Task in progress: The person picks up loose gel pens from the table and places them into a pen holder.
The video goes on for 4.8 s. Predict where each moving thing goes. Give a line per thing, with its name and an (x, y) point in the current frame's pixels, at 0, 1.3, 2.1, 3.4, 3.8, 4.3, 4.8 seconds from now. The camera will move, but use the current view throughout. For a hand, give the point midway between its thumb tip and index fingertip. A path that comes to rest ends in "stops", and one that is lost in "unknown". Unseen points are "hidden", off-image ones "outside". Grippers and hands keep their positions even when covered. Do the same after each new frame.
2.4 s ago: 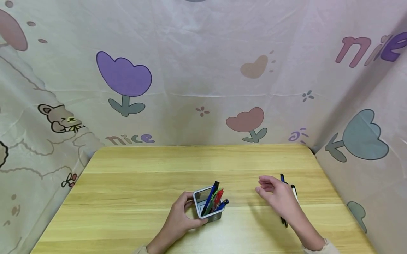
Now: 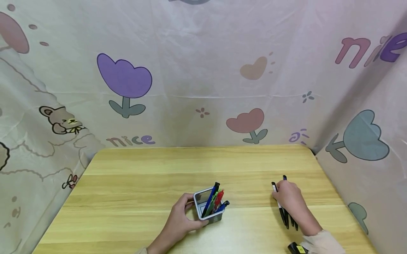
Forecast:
white gel pen with black grip: (279, 203) (262, 196) (250, 183) (229, 194) (226, 196) (218, 204) (217, 205)
right hand: (274, 196) (256, 187) (249, 179) (228, 190) (224, 194) (223, 194) (228, 191)

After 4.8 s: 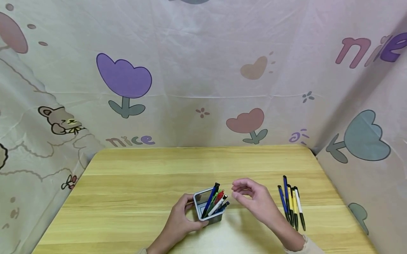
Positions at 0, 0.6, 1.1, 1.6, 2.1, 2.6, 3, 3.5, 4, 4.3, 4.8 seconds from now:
blue gel pen with black grip: (284, 205) (284, 205) (284, 205) (286, 208) (284, 208) (282, 208) (283, 207) (280, 202) (268, 192) (260, 189) (249, 177)
right hand: (228, 191) (253, 187) (266, 188) (273, 190) (277, 192) (277, 199) (277, 198) (273, 188) (263, 180) (257, 176) (250, 167)

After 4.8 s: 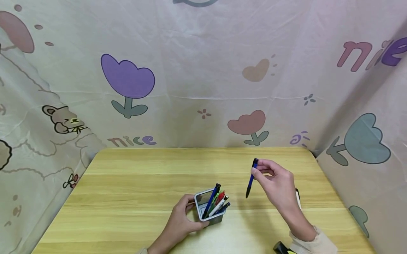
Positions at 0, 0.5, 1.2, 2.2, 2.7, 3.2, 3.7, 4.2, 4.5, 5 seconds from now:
blue gel pen with black grip: (251, 178) (243, 172) (223, 179) (212, 202) (205, 198) stops
blue gel pen with black grip: (286, 183) (286, 183) (286, 183) (286, 183) (286, 183) (286, 183) (286, 183) (288, 198) stops
right hand: (251, 168) (246, 164) (224, 169) (220, 182) (240, 181) (267, 181) (280, 184) (284, 194) stops

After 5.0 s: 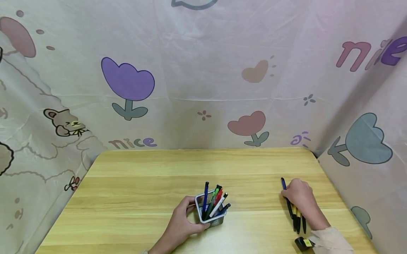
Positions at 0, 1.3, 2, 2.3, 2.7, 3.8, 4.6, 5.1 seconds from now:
blue gel pen with black grip: (287, 198) (266, 183) (251, 182) (246, 181) (236, 187) (221, 206) stops
right hand: (286, 197) (263, 180) (248, 182) (243, 183) (233, 189) (229, 193) (259, 190) (284, 190)

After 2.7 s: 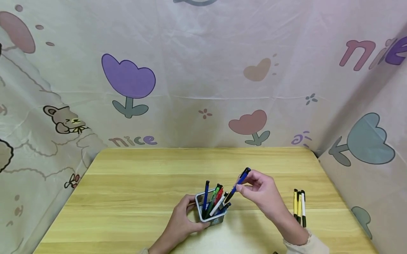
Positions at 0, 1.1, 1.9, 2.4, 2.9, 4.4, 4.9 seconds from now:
blue gel pen with black grip: (237, 186) (221, 204) stops
white gel pen with black grip: (303, 210) (303, 210) (303, 210) (303, 210) (305, 211) (306, 211) (313, 206)
right hand: (234, 188) (229, 192) (260, 189) (285, 190) (301, 196) (303, 209) (309, 201)

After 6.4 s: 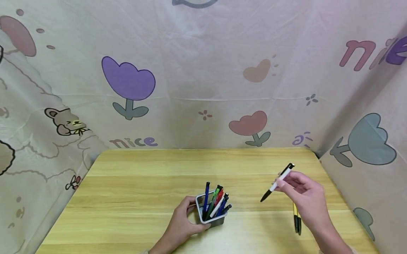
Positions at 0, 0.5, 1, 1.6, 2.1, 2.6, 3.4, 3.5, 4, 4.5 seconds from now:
white gel pen with black grip: (277, 182) (261, 184) (239, 193) (231, 198) (221, 210) stops
right hand: (276, 182) (260, 184) (239, 192) (229, 200) (226, 196) (237, 193) (282, 189) (285, 189) (295, 195) (298, 200)

